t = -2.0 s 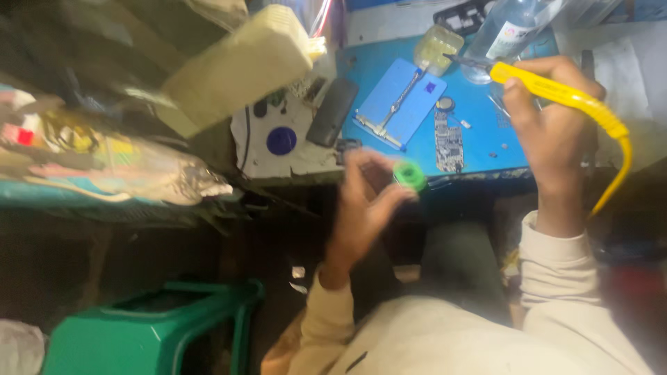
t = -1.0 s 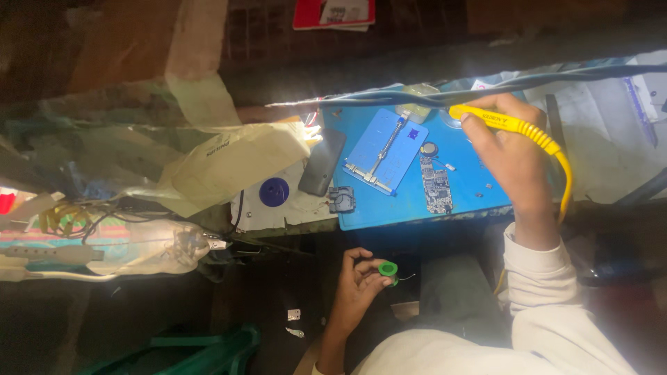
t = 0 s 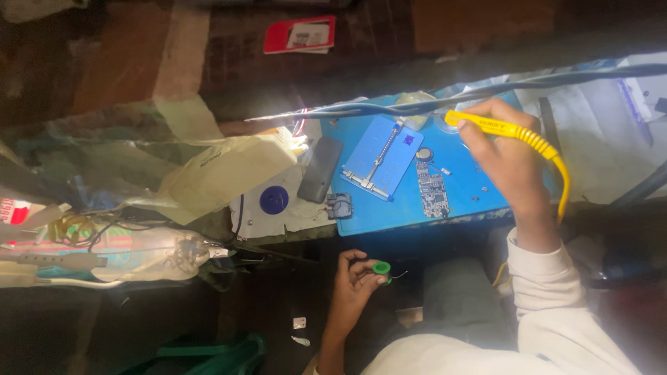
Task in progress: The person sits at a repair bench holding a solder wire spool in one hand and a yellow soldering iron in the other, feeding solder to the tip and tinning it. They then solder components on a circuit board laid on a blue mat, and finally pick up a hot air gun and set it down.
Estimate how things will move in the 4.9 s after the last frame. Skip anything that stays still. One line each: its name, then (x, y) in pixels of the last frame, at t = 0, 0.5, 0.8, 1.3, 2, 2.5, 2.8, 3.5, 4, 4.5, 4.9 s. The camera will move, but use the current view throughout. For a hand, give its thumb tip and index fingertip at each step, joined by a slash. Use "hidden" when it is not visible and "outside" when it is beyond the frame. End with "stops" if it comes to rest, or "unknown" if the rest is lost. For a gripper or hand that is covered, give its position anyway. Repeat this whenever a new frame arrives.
green solder wire spool: (381, 270) (380, 278) (383, 277) (378, 263) (425, 268) (433, 268) (434, 272) stops
yellow soldering iron: (469, 121) (470, 122) (466, 123) (576, 184) (628, 239) (641, 245) (640, 243) (647, 239) (650, 235) (651, 238) (643, 240)
left hand: (380, 279)/(364, 257) (377, 287)/(362, 264) (381, 286)/(367, 265) (382, 274)/(355, 255) (438, 287)/(374, 248) (444, 284)/(381, 241) (448, 290)/(380, 249) (450, 289)/(380, 254) stops
right hand: (463, 125)/(466, 117) (466, 127)/(465, 121) (459, 125)/(460, 118) (608, 186)/(582, 186) outside/(620, 247) outside/(632, 252) outside/(631, 250) outside/(639, 246) outside/(641, 246) outside/(639, 247) outside/(633, 247)

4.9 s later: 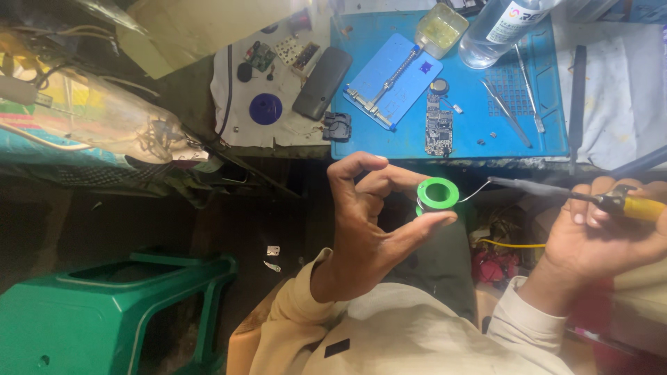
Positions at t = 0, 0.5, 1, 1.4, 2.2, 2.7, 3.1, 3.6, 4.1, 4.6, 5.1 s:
green solder wire spool: (437, 196) (435, 191) (429, 185) (418, 181) (434, 219) (397, 196) (366, 162) (375, 157) stops
yellow soldering iron: (636, 208) (635, 211) (633, 215) (636, 213) (515, 183) (542, 201) (567, 263) (472, 200) (470, 194) (453, 175) (481, 171)
left hand: (448, 219)/(386, 168) (444, 214)/(383, 165) (439, 207)/(375, 160) (425, 200)/(366, 157) (426, 228)/(400, 186) (397, 207)/(362, 173) (374, 171)/(344, 151) (384, 167)/(361, 142) (386, 167)/(364, 138) (380, 164)/(351, 140) (384, 161)/(359, 138)
right hand: (665, 210)/(624, 213) (662, 214)/(624, 215) (664, 220)/(620, 219) (663, 228)/(625, 215) (459, 230)/(520, 200) (526, 234)/(562, 204) (624, 299)/(611, 260) (485, 216)/(494, 197) (485, 211)/(489, 199) (451, 181)/(455, 163) (503, 175)/(502, 175)

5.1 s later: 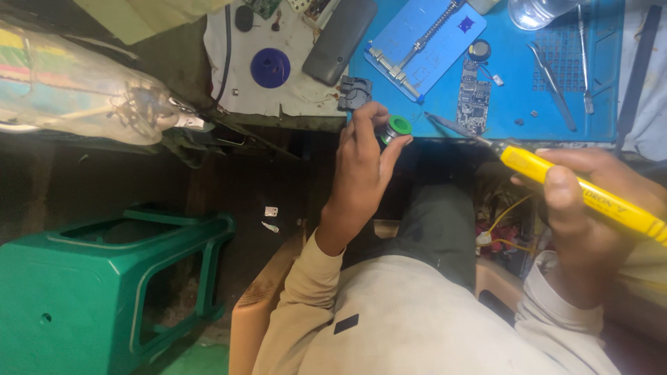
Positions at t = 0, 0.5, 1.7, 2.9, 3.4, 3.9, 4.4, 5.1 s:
yellow soldering iron: (526, 164) (524, 160) (531, 152) (528, 150) (528, 147) (504, 148) (534, 152) (631, 185)
left hand: (406, 138)/(382, 110) (407, 136)/(382, 108) (406, 136)/(378, 112) (410, 130)/(383, 100) (411, 129)/(385, 97) (408, 129)/(380, 101) (406, 127)/(369, 102) (399, 127)/(365, 108)
right hand: (558, 175)/(548, 168) (554, 166)/(543, 160) (570, 162)/(554, 155) (563, 159)/(552, 151) (563, 157)/(549, 152) (517, 150)/(514, 140) (579, 177)/(564, 166) outside/(632, 203)

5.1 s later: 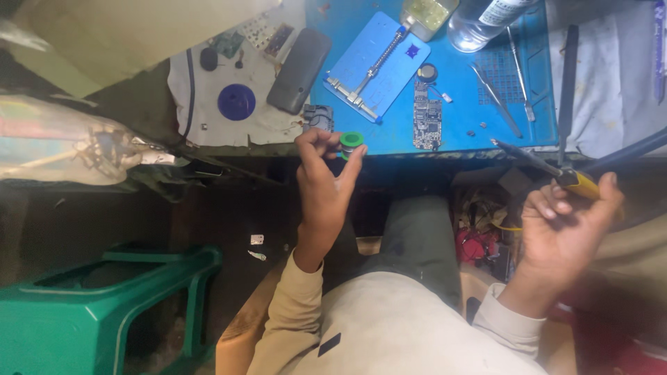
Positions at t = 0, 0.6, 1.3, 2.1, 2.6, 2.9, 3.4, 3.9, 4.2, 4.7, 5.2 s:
yellow soldering iron: (578, 183) (584, 184) (588, 190) (491, 194) (507, 197) (543, 177) (530, 170) (546, 158) (543, 164) (523, 168) (597, 174)
right hand: (612, 184)/(582, 200) (624, 188)/(581, 198) (639, 209)/(592, 198) (478, 210)/(495, 193) (513, 214)/(522, 197) (565, 196)/(560, 180) (548, 184)/(544, 172) (571, 166)/(557, 156) (566, 174)/(552, 165) (528, 172)/(535, 160) (657, 193)/(601, 176)

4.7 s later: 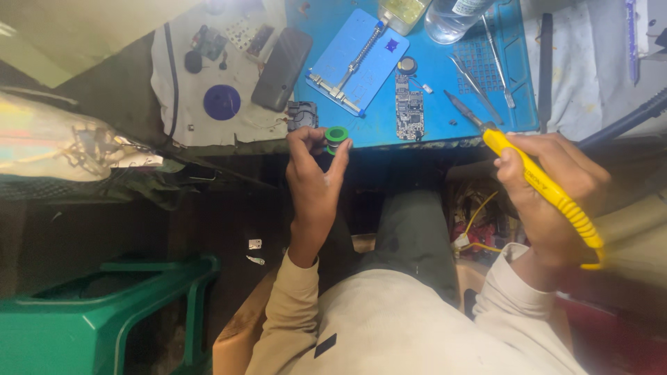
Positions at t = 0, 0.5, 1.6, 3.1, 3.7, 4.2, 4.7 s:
green solder wire spool: (336, 139) (335, 139) (338, 138) (426, 161) (429, 161) (429, 158) (431, 156)
yellow soldering iron: (503, 149) (582, 156) (603, 160) (626, 166) (626, 164) (628, 159) (633, 159)
left hand: (346, 144)/(319, 135) (347, 143)/(320, 133) (349, 143)/(321, 132) (438, 180)/(385, 158) (444, 183)/(391, 160) (445, 180)/(392, 158) (450, 179)/(396, 158)
right hand: (507, 151)/(515, 141) (641, 170)/(587, 158) (656, 170)/(606, 176) outside/(624, 176) outside/(625, 176) outside/(629, 173) outside/(629, 172)

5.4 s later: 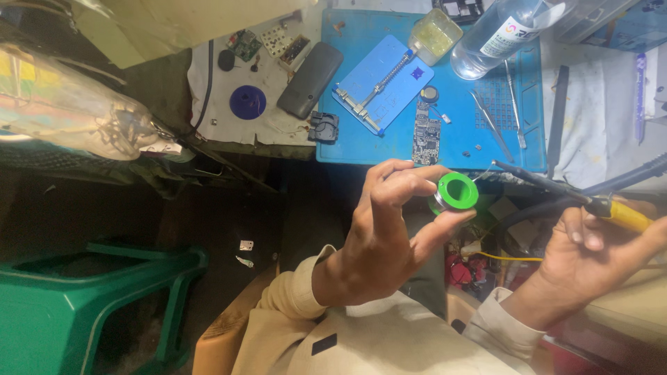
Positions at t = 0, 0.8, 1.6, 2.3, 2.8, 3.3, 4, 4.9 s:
green solder wire spool: (455, 194) (453, 181) (453, 183) (451, 184) (451, 188) (449, 186) (436, 188) (449, 192)
yellow soldering iron: (625, 216) (628, 220) (631, 227) (642, 230) (635, 231) (634, 233) (642, 239) (638, 237)
left hand: (466, 215)/(422, 182) (465, 202)/(424, 175) (464, 202)/(425, 178) (462, 204)/(423, 179) (463, 208)/(423, 178) (461, 207)/(423, 177) (449, 208)/(405, 179) (460, 214)/(420, 183)
right hand: outside/(619, 224) outside/(628, 230) outside/(630, 233) outside/(640, 234) outside/(639, 238) outside/(628, 238) outside/(639, 240) outside/(634, 246)

